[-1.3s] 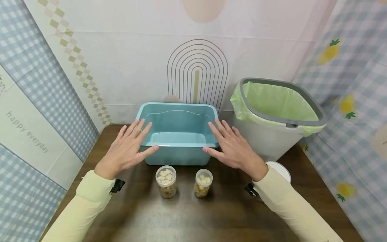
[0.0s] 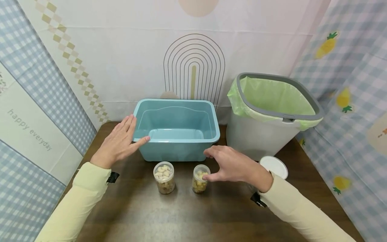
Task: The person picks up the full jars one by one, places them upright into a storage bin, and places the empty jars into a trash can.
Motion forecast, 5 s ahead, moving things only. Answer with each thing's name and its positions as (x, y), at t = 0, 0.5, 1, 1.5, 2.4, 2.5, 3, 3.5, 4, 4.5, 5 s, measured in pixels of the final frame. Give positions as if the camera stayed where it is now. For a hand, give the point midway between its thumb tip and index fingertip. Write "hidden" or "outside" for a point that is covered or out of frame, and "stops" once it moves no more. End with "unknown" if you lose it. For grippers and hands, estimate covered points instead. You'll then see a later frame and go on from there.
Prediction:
small clear jar of yellow snacks: (200, 179) (200, 179) (200, 179) (199, 176) (202, 159) (202, 157) (203, 141) (204, 125) (200, 118) (198, 112) (194, 108)
right hand: (205, 167) (203, 174) (202, 175) (201, 172) (204, 156) (204, 153) (206, 135) (206, 119) (201, 113) (199, 107) (196, 103)

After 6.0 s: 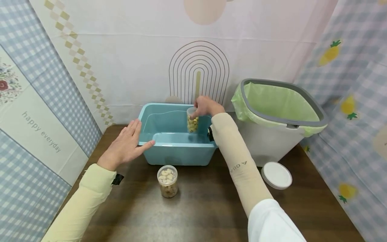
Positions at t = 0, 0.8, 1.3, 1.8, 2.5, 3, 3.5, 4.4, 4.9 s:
small clear jar of yellow snacks: (193, 120) (191, 129) (189, 131) stops
right hand: (195, 115) (193, 123) (192, 125) (192, 119) (184, 114) (176, 137) (172, 167) (165, 178) (166, 175)

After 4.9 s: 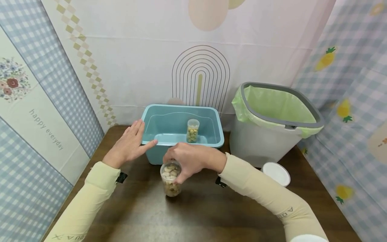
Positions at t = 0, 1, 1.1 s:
clear jar of pale nuts: (171, 179) (175, 141) (175, 136)
right hand: (170, 173) (176, 132) (176, 128)

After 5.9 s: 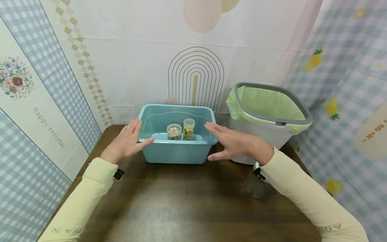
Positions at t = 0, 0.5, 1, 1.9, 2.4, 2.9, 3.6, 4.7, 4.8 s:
right hand: (208, 141) (225, 143) (251, 158) (302, 151) (314, 125) (303, 120) (301, 123) unknown

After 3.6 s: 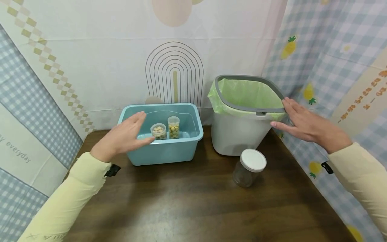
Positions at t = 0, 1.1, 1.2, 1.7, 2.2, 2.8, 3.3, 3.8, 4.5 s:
empty clear jar with white lid: (249, 168) (249, 168) (249, 168) (249, 168) (249, 168) (240, 167) (230, 161) (221, 144) (212, 83)
left hand: (152, 126) (235, 158) (237, 159) (249, 161) (252, 163) (245, 162) (234, 156) (225, 136) (217, 72)

